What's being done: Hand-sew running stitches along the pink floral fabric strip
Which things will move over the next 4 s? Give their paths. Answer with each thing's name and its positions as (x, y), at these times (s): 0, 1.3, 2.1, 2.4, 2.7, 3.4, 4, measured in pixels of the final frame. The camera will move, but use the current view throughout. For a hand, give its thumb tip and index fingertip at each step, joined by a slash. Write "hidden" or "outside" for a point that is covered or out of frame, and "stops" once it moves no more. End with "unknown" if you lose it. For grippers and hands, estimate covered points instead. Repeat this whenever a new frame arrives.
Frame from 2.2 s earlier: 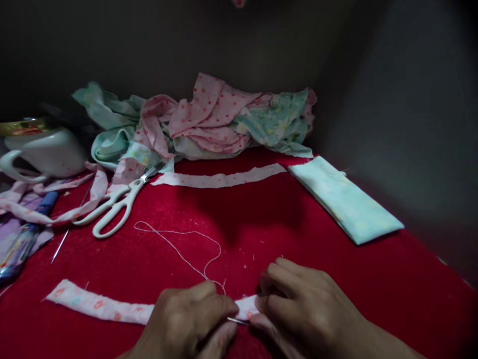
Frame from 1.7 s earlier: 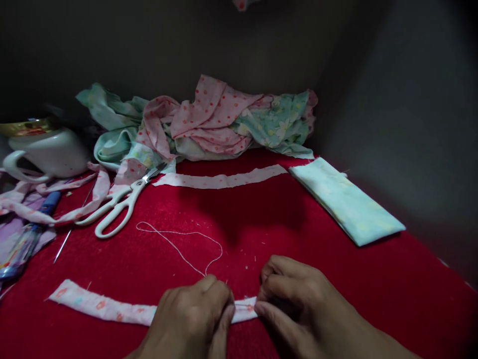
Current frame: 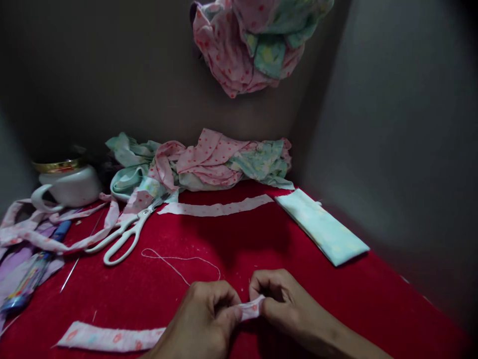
pink floral fabric strip: (142, 339) (137, 337) (136, 337) (136, 338) (141, 337) (134, 336) (132, 336)
sewing needle with white thread: (242, 308) (230, 314) (230, 315) (230, 319) (233, 322) (228, 316) (226, 317)
left hand: (238, 308)/(240, 323) (220, 311)/(229, 336) (221, 313)/(235, 336) (220, 316)/(235, 343) (223, 317)/(230, 354) (214, 318)/(228, 335) (214, 319)/(225, 342)
right hand: (257, 307)/(255, 310) (248, 322)/(240, 324) (246, 321)/(244, 328) (247, 324)/(242, 326) (246, 324)/(241, 329) (240, 318)/(232, 320) (238, 315)/(231, 320)

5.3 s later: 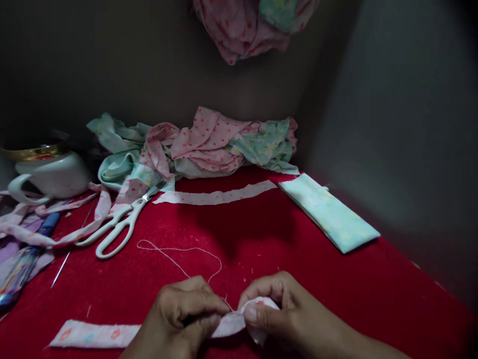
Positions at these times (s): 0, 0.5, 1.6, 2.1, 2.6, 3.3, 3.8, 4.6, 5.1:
pink floral fabric strip: (125, 336) (141, 335) (166, 330) (180, 329) (172, 328) (144, 329) (144, 329) (141, 328) (143, 323)
sewing needle with white thread: (232, 312) (247, 304) (168, 201) (228, 273) (188, 221) (244, 306) (244, 307) (245, 307) (249, 310)
left hand: (222, 314)/(236, 335) (234, 305)/(249, 320) (180, 210)/(178, 206) (233, 278)/(225, 294) (196, 225)/(191, 227) (233, 315)/(248, 328) unknown
right hand: (240, 312)/(244, 326) (247, 318)/(247, 323) (244, 311)/(237, 323) (245, 312)/(238, 326) (243, 311)/(236, 329) (256, 304)/(251, 306) (258, 306)/(253, 308) (258, 308)/(254, 315) (270, 312)/(253, 320)

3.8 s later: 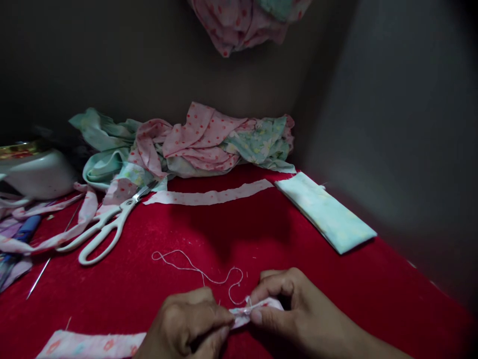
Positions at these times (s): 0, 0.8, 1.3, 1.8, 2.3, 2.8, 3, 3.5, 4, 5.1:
pink floral fabric strip: (127, 345) (123, 345) (125, 340) (125, 337) (124, 337) (127, 339) (139, 341) (172, 332) (169, 332) (177, 333)
sewing needle with white thread: (238, 315) (238, 315) (242, 319) (241, 319) (241, 320) (238, 305) (250, 308) (180, 220) (169, 203) (173, 232)
right hand: (252, 314)/(247, 316) (252, 318)/(248, 324) (265, 320)/(246, 331) (257, 321)/(244, 328) (253, 320)/(244, 334) (244, 317)/(245, 333) (245, 319)/(251, 331) (260, 312)/(252, 331) stops

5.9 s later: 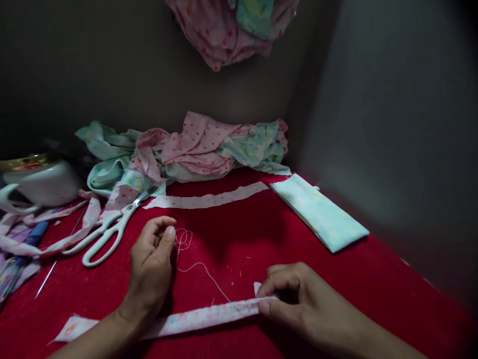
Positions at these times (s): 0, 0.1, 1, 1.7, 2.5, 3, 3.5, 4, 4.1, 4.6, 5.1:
pink floral fabric strip: (176, 323) (182, 322) (140, 327) (142, 325) (139, 325) (137, 324) (152, 327) (170, 326) (171, 326) (226, 320) (176, 327)
sewing needle with white thread: (176, 230) (177, 230) (244, 303) (243, 301) (244, 303) (242, 303) (253, 298) (144, 203) (140, 199) (236, 290) (208, 241)
right hand: (259, 303)/(257, 312) (260, 304)/(258, 312) (259, 303)/(253, 309) (258, 302)/(254, 310) (257, 308)/(253, 316) (247, 307)/(242, 312) (245, 312)/(249, 326) (260, 310)/(247, 325) (260, 310)/(246, 325) (261, 313)/(241, 326) (257, 312)/(241, 323)

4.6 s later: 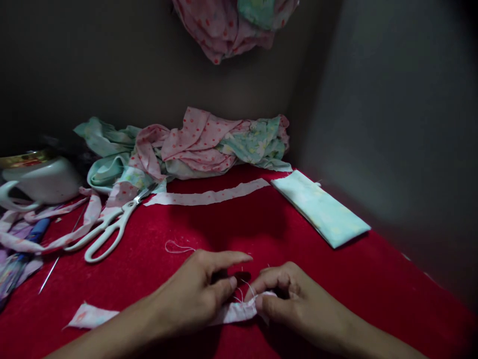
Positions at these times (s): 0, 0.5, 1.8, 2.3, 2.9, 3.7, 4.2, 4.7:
pink floral fabric strip: (228, 314) (178, 321) (176, 343) (106, 346) (106, 345) (135, 343) (134, 343) (120, 345)
sewing needle with white thread: (238, 285) (209, 237) (162, 273) (216, 321) (218, 321) (236, 315) (234, 314) (220, 323)
left hand: (236, 281)/(251, 273) (214, 235)/(209, 248) (177, 326)/(185, 321) (211, 329)/(209, 349) (210, 329)/(210, 350) (232, 323)/(238, 330) (228, 320)/(233, 338) (209, 322)/(214, 336)
right hand: (263, 307)/(243, 320) (258, 306)/(242, 317) (230, 337)/(222, 347) (266, 328)/(253, 312) (251, 291)/(248, 294) (268, 309)/(261, 323) (264, 328)/(258, 335) (250, 315)/(261, 327)

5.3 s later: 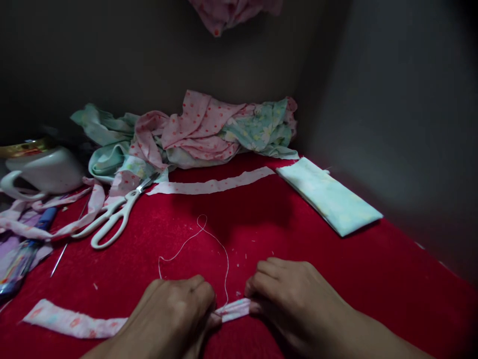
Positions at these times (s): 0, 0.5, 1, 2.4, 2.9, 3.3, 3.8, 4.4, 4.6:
pink floral fabric strip: (112, 327) (119, 326) (126, 326) (123, 325) (123, 325) (125, 324) (124, 325) (120, 326) (119, 327)
sewing needle with white thread: (219, 308) (220, 304) (223, 302) (236, 287) (233, 284) (234, 285) (235, 286) stops
left hand: (210, 306)/(203, 327) (212, 300)/(208, 328) (221, 295)/(219, 318) (226, 294)/(241, 305) (219, 289)/(232, 307) (221, 293)/(233, 311) (222, 291)/(232, 315) (223, 290)/(231, 319) (222, 291)/(231, 320)
right hand: (254, 300)/(256, 306) (268, 302)/(263, 322) (250, 289)/(258, 300) (242, 288)/(238, 287) (240, 287)/(240, 291) (241, 282)/(241, 289) (244, 285)/(243, 293) (244, 290)/(247, 300) (244, 291)/(244, 301)

